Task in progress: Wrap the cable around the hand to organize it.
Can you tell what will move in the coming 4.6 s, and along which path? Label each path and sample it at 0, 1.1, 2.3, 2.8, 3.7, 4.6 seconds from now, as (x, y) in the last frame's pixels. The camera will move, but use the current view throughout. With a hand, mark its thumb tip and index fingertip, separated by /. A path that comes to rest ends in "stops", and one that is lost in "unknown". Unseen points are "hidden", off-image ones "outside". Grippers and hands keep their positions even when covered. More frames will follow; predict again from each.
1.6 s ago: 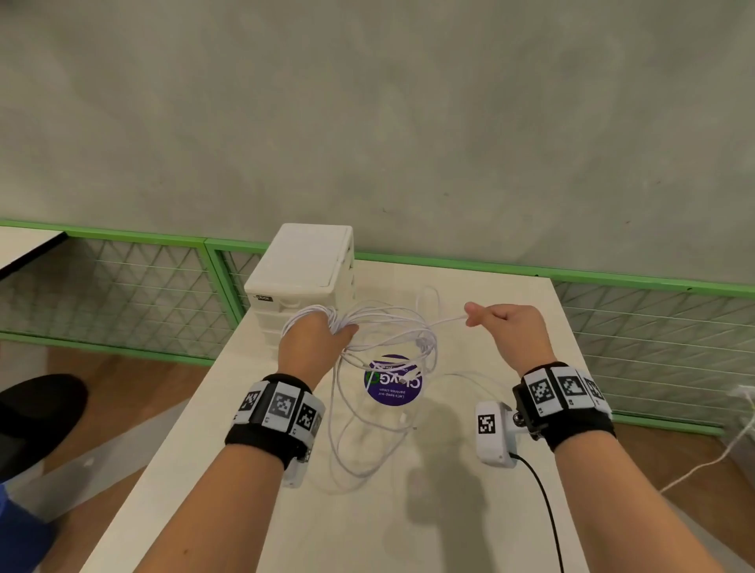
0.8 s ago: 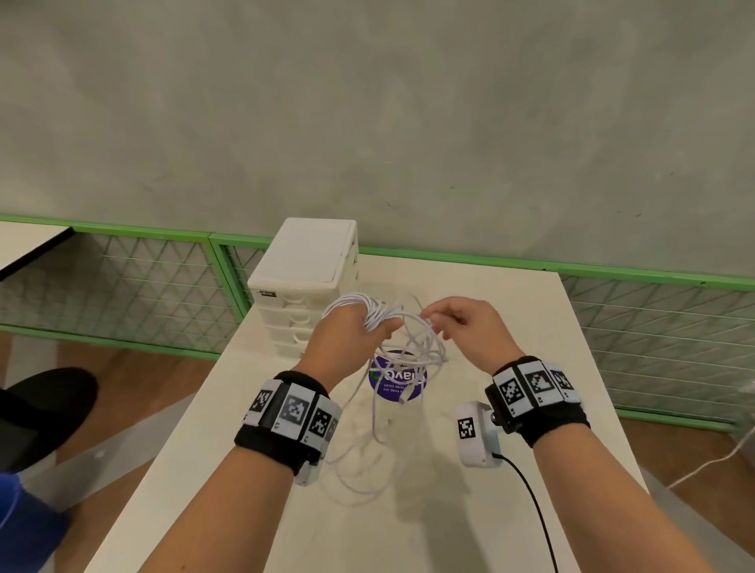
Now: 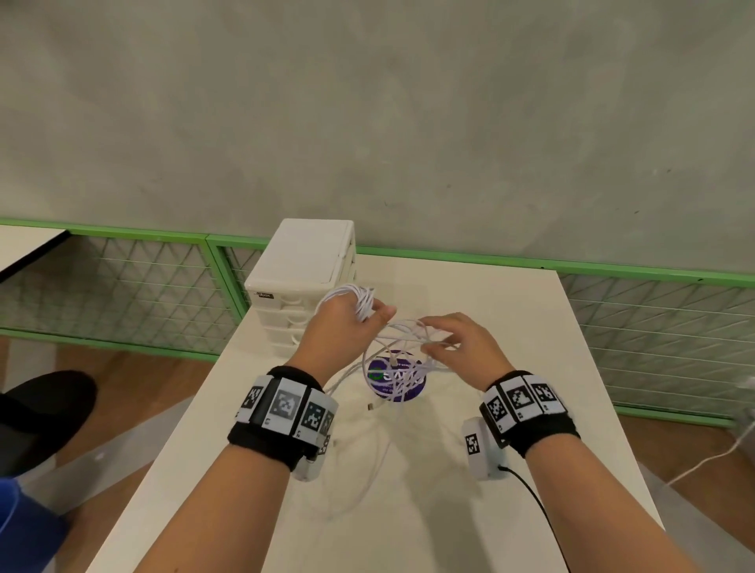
white cable bundle: (385, 337) (395, 322) (391, 357) (381, 337) (411, 352) (419, 322)
left hand: (391, 305)/(382, 314) (384, 286)/(390, 292) (384, 289)/(361, 306) (380, 274)/(363, 296) (434, 305)/(406, 338) (390, 280)/(382, 314)
right hand: (420, 345)/(415, 321) (424, 328)/(435, 295) (421, 387)/(416, 397) (434, 365)/(440, 308) (418, 331)/(418, 338) (429, 344)/(429, 304)

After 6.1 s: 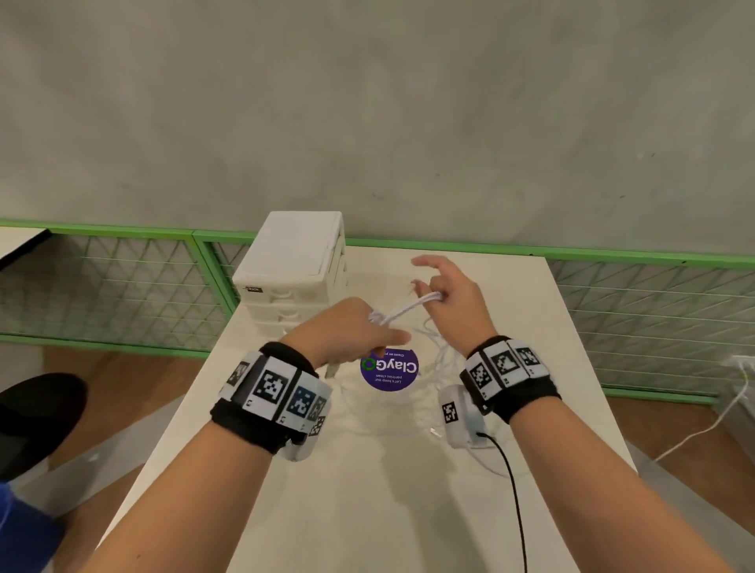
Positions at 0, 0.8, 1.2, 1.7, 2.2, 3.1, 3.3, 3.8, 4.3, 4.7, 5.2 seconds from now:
white cable bundle: (407, 311) (393, 338) (395, 342) (391, 345) (390, 344) (389, 342) (388, 339) (389, 344) (388, 341) (387, 336) (380, 339)
left hand: (411, 333)/(381, 353) (319, 209)/(354, 238) (396, 311)/(373, 332) (384, 316)/(372, 333) (388, 325)/(369, 342) (391, 329)/(365, 355) (373, 317)/(366, 329) (389, 324)/(369, 345) (391, 318)/(373, 332) (374, 314)/(355, 327) (377, 302)/(361, 319)
right hand: (415, 285)/(408, 268) (385, 358)/(388, 365) (389, 348)/(391, 345) (404, 357)/(411, 351) (409, 353)/(407, 343) (403, 341)/(409, 337) (404, 351)/(406, 346) (401, 333)/(395, 326) (406, 326)/(410, 327) (426, 327)/(432, 331) (428, 319)/(417, 300)

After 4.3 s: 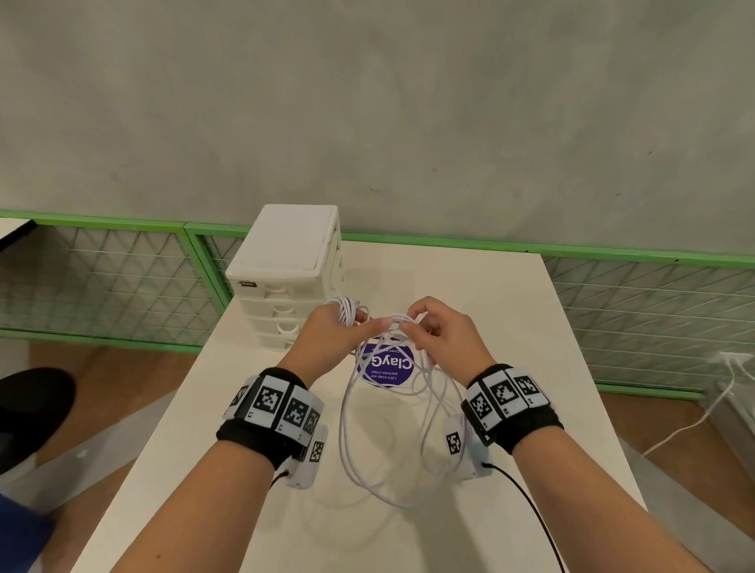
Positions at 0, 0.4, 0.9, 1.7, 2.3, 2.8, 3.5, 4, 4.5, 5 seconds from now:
white cable bundle: (385, 338) (384, 333) (377, 336) (397, 328) (383, 341) (395, 324) (393, 312) (404, 332) (396, 318) (410, 337)
left hand: (388, 315)/(370, 328) (371, 310)/(351, 324) (374, 298)/(358, 315) (357, 310)/(332, 329) (395, 303)/(374, 328) (373, 299)/(345, 317) (367, 284)/(346, 300) (306, 273)/(301, 298) (391, 271)/(371, 293) (431, 298)/(406, 326)
right hand: (403, 323)/(408, 323) (424, 324)/(429, 328) (425, 315)/(414, 296) (477, 305)/(472, 308) (391, 356)/(388, 364) (401, 401)/(394, 335) (410, 328)/(420, 295) (503, 318)/(488, 313) (400, 314)/(392, 314) (417, 318)/(413, 334)

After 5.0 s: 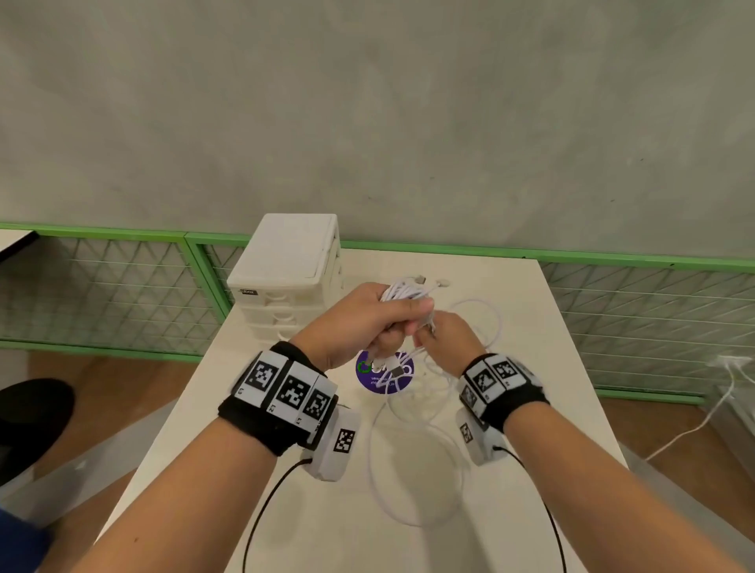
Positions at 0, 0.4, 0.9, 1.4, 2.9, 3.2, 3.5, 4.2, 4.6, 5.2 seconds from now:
white cable bundle: (409, 343) (399, 323) (388, 336) (386, 325) (395, 330) (396, 331) (358, 322) (376, 337) (392, 354) (378, 333)
left hand: (429, 303)/(404, 331) (375, 221)/(400, 264) (382, 305)/(363, 331) (388, 308)/(373, 338) (362, 299)/(339, 323) (416, 338)/(380, 338) (350, 296)/(325, 315) (345, 296)/(341, 308) (390, 359)/(371, 359) (364, 315)/(366, 329)
right hand: (416, 324)/(412, 339) (381, 363)/(383, 352) (381, 343)/(383, 338) (400, 329)/(406, 326) (454, 312)/(446, 303) (414, 325)/(406, 303) (466, 343)/(461, 341) (437, 323)/(427, 310) (446, 328)/(442, 318) (406, 351)/(402, 342)

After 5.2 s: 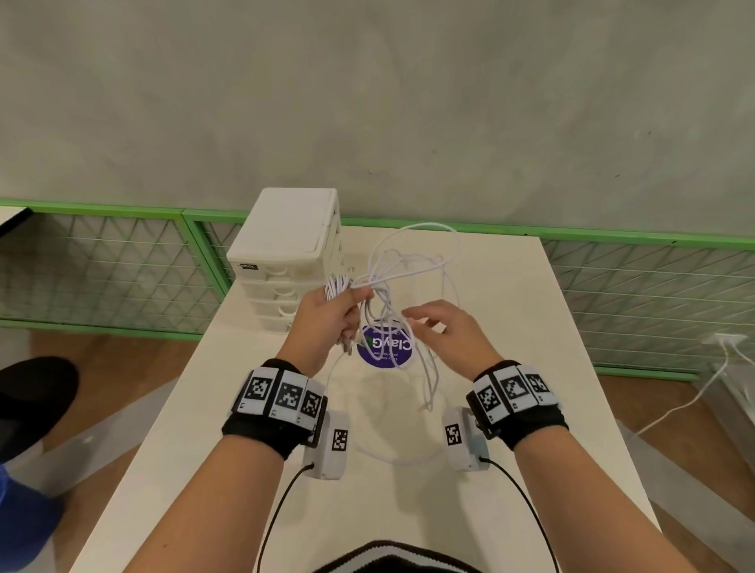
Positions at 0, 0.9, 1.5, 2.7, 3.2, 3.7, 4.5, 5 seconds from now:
white cable bundle: (380, 305) (355, 311) (374, 302) (380, 291) (378, 293) (380, 289) (373, 286) (361, 285)
left hand: (366, 287)/(368, 300) (330, 282)/(316, 299) (365, 292)/(359, 302) (378, 280)/(377, 296) (377, 282)/(375, 299) (369, 267)/(374, 281) (357, 271)/(353, 282) (351, 266)/(334, 280)
right hand: (408, 323)/(403, 315) (440, 317)/(434, 313) (411, 310)/(409, 306) (397, 307)/(393, 293) (392, 311)/(384, 315) (408, 328)/(400, 290) (439, 280)/(438, 259) (436, 266)/(425, 261)

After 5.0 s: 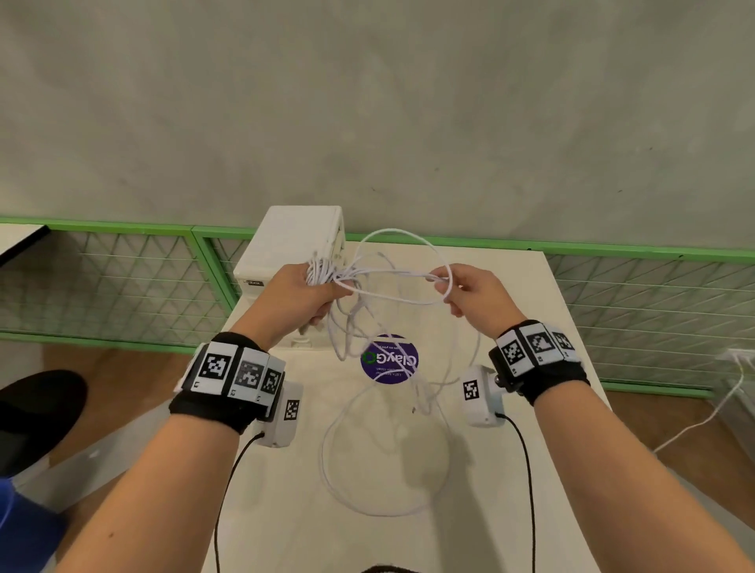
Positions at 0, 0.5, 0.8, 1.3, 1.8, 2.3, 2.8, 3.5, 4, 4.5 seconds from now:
white cable bundle: (363, 302) (351, 287) (357, 291) (367, 311) (383, 311) (389, 323) (395, 323) (404, 327) (404, 321) (398, 323)
left hand: (354, 283)/(337, 297) (329, 255)/(310, 275) (339, 265)/(330, 279) (353, 279)/(339, 302) (373, 293)/(360, 310) (381, 301)/(362, 323) (398, 312)/(373, 327) (400, 322)/(391, 335) (405, 297)/(385, 316) (402, 301)/(377, 311)
right hand: (438, 283)/(428, 278) (469, 291)/(473, 301) (483, 283)/(465, 308) (470, 280)/(470, 277) (441, 325)/(428, 309) (433, 299)/(431, 293) (413, 303)/(411, 299) (416, 300)/(406, 299) (404, 303)/(402, 300) (413, 299)/(411, 296)

